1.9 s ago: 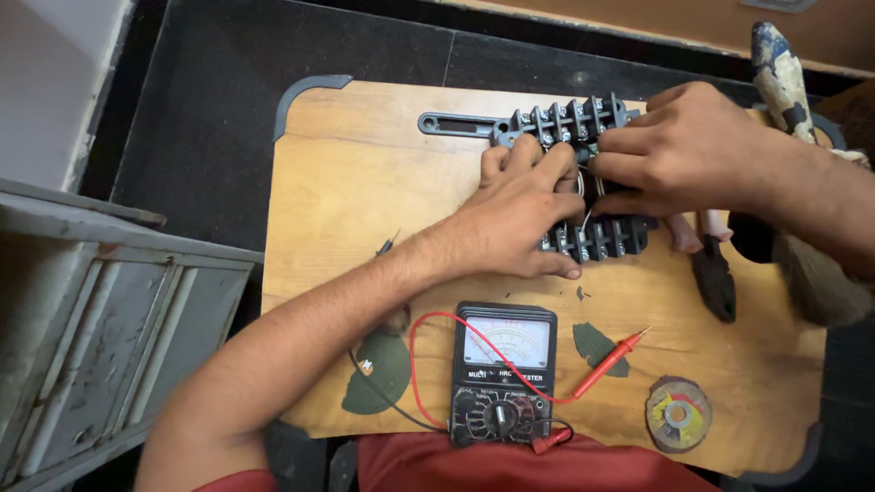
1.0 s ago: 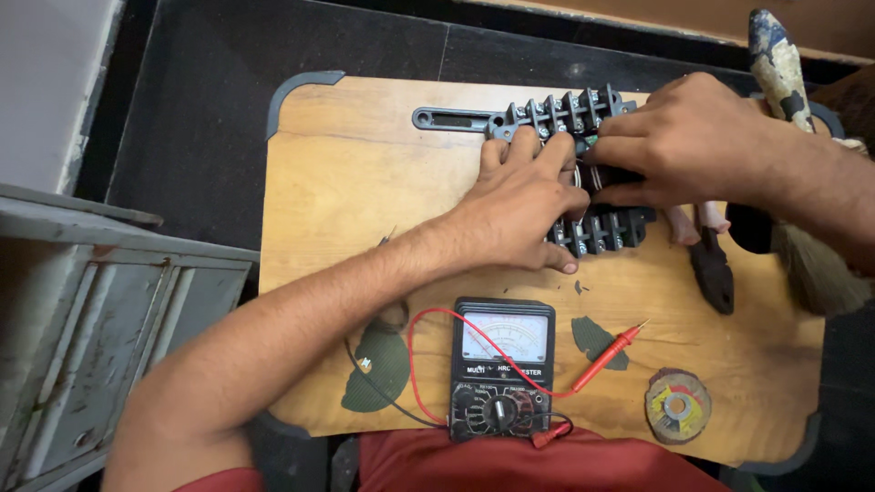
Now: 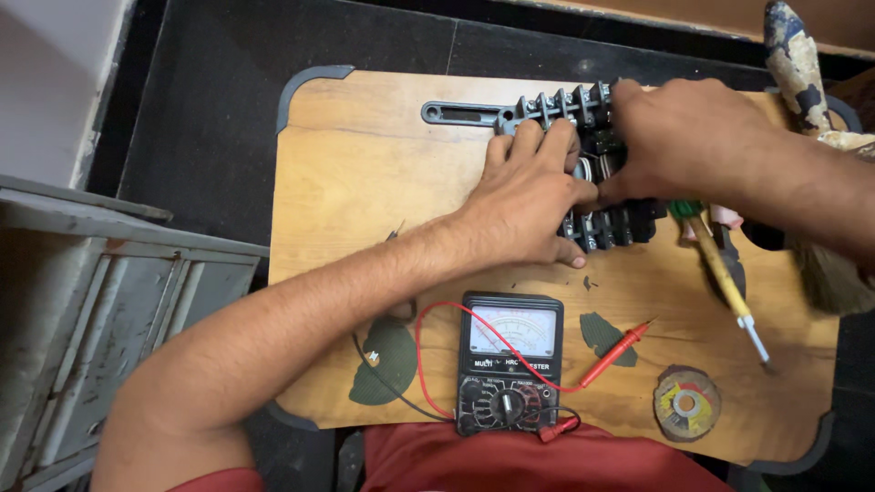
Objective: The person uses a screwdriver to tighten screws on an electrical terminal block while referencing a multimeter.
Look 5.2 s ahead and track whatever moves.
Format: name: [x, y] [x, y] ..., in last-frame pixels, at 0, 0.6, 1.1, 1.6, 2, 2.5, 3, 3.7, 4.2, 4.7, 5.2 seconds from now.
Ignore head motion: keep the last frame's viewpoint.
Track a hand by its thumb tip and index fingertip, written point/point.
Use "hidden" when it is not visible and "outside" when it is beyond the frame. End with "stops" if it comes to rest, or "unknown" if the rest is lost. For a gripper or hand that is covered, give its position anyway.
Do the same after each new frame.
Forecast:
green-handled screwdriver with yellow shaft: [697, 227] [700, 264] [760, 242] [710, 222] [714, 220] [689, 225] [695, 127] [646, 87] [615, 110] [588, 146] [773, 259]
left hand: [577, 271]/[593, 206] [579, 276]/[581, 216] [571, 279]/[577, 224] [577, 276]/[582, 214] [576, 276]/[578, 214] [576, 275]/[578, 215] [581, 261]/[581, 210] [577, 262]/[579, 210] [573, 276]/[580, 216] [572, 276]/[578, 216] [570, 278]/[578, 225]
right hand: [598, 201]/[646, 117] [595, 208]/[666, 137] [742, 76]/[784, 79] outside/[845, 160] outside/[849, 177] outside/[816, 108] outside/[738, 57] [651, 5]/[684, 37] outside/[663, 52] [655, 48]/[641, 59] [822, 150]/[780, 179]

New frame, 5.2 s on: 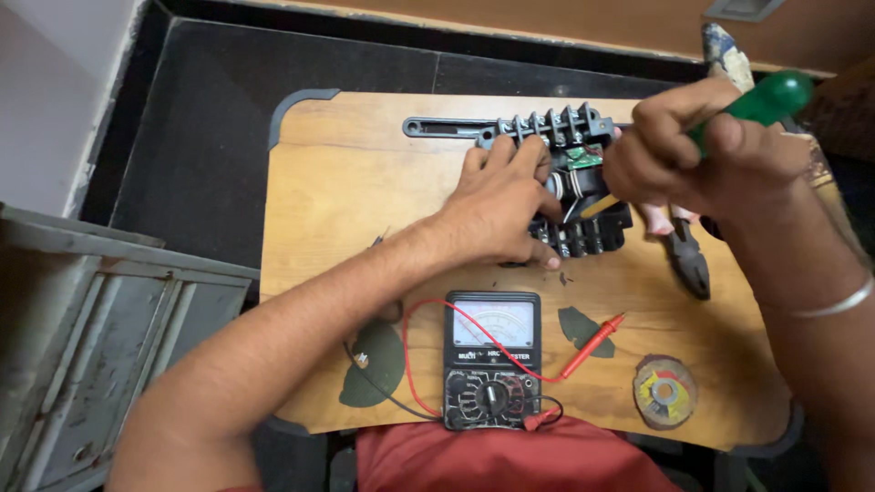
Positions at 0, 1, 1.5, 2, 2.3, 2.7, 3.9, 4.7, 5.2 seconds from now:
green-handled screwdriver with yellow shaft: [656, 171] [647, 96] [611, 93] [605, 92] [598, 96] [653, 120] [667, 272] [706, 230] [677, 244]
right hand: [740, 135]/[717, 167] outside/[703, 47] outside/[668, 37] outside/[649, 32] outside/[651, 31] outside/[737, 63] [789, 331]/[757, 327] [850, 201]/[819, 239] [810, 254]/[785, 268]

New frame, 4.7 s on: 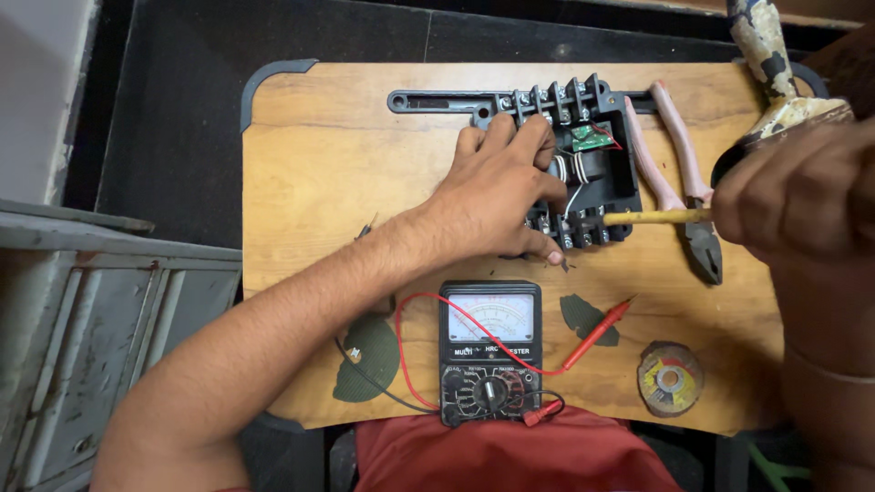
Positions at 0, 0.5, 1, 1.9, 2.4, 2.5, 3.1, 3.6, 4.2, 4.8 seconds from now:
green-handled screwdriver with yellow shaft: [718, 215] [687, 234] [681, 234] [675, 219] [666, 218] [666, 217] [667, 223] [668, 294] [673, 288] [735, 313]
left hand: [551, 267]/[556, 216] [548, 270]/[552, 220] [552, 272]/[554, 219] [432, 218]/[437, 203] [474, 229]/[461, 212] [474, 223]/[460, 212] [513, 227]/[523, 206] [563, 203]/[574, 205] [586, 192]/[602, 193] [585, 204]/[609, 196]
right hand: outside/[843, 224] [842, 248]/[808, 259] [821, 247]/[794, 263] [803, 187]/[773, 222] [796, 196]/[772, 220] [798, 194]/[774, 214] [783, 216]/[775, 233] [749, 400]/[766, 371] [767, 408]/[772, 381] [791, 433]/[847, 401]

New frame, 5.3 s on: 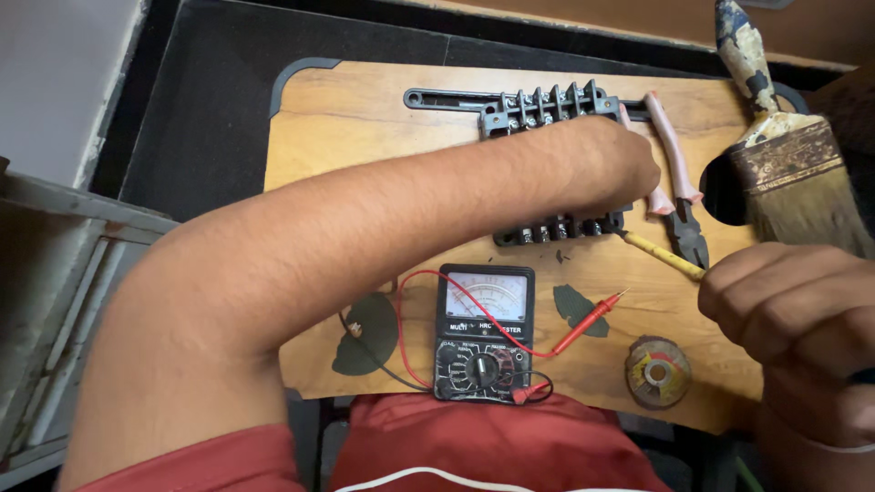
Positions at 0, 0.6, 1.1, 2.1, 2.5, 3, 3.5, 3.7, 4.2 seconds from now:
green-handled screwdriver with yellow shaft: [718, 282] [716, 278] [719, 283] [703, 207] [701, 209] [683, 215] [642, 179] [645, 182] [630, 186]
left hand: [587, 199]/[604, 198] [567, 189]/[594, 186] [567, 187]/[584, 176] [559, 179]/[575, 174] [557, 181]/[574, 173] [561, 182]/[572, 178] [574, 173]/[593, 179] [583, 176]/[605, 158] [576, 194]/[616, 186]
right hand: [793, 375]/[808, 355] [829, 388]/[813, 351] [795, 388]/[807, 367] outside/[840, 200] outside/[828, 210] outside/[797, 218] [670, 165]/[783, 96] [660, 165]/[786, 81] [660, 176]/[765, 99]

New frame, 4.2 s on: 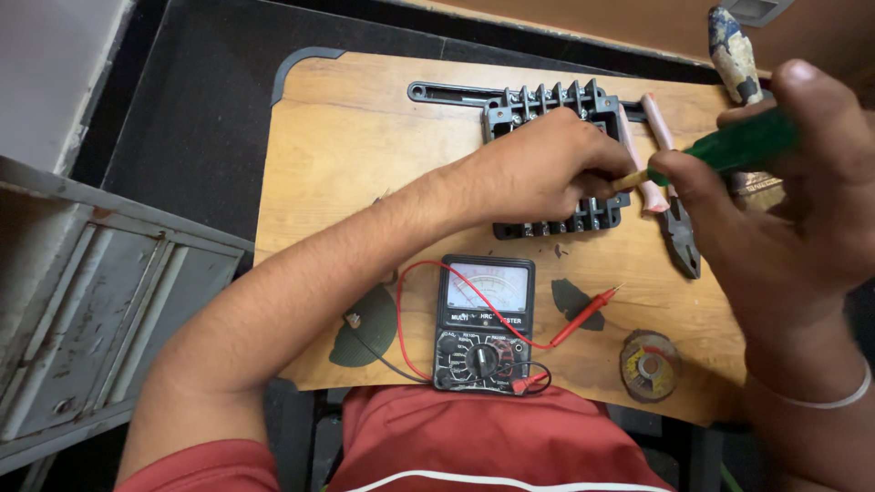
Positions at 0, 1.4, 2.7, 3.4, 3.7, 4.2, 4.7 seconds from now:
green-handled screwdriver with yellow shaft: [652, 174] [625, 166] [637, 151] [636, 152] stops
left hand: [589, 188]/[628, 181] [628, 192]/[642, 185] [616, 190]/[627, 168] [611, 174]/[615, 155] [610, 175]/[620, 163] [615, 177]/[633, 153] [613, 176]/[629, 164]
right hand: [678, 167]/[791, 87] [667, 147]/[716, 38] [640, 124]/[719, 16] [641, 120]/[706, 12] [637, 127]/[697, 10] [628, 127]/[710, 18] [645, 133]/[701, 14]

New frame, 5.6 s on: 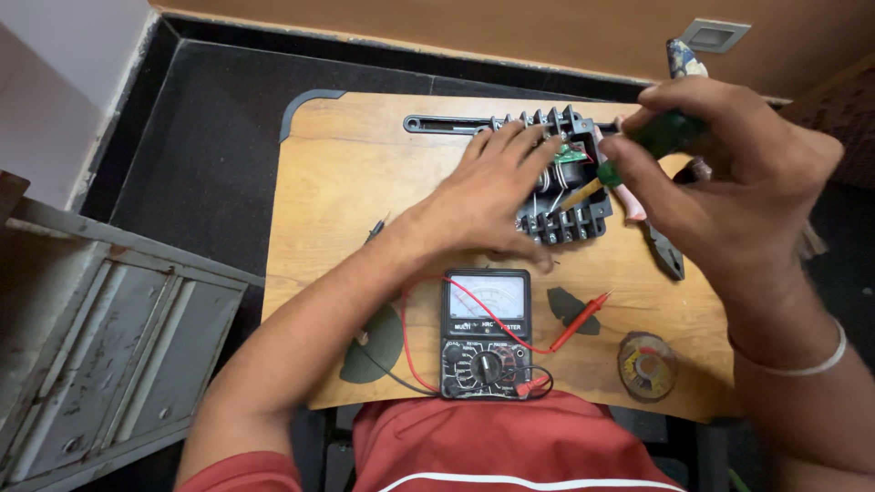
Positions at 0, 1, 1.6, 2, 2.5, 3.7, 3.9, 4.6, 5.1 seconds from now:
green-handled screwdriver with yellow shaft: [606, 175] [602, 174] [678, 170] [633, 196] [632, 248] [622, 208] [619, 240] [631, 208] [623, 198]
left hand: [543, 269]/[554, 136] [532, 260]/[526, 137] [533, 254]/[523, 134] [521, 215]/[531, 153] [528, 209]/[552, 187] [532, 210]/[562, 206] [535, 213]/[555, 215] [529, 207]/[548, 210] [529, 212]/[542, 217]
right hand: [623, 146]/[658, 112] [607, 87]/[625, 174] [874, 51]/[811, 136] [772, 109]/[744, 184] [752, 277]/[713, 307] [668, 163]/[681, 218] [666, 244]/[696, 277] [721, 159]/[701, 218] [723, 140]/[737, 186]

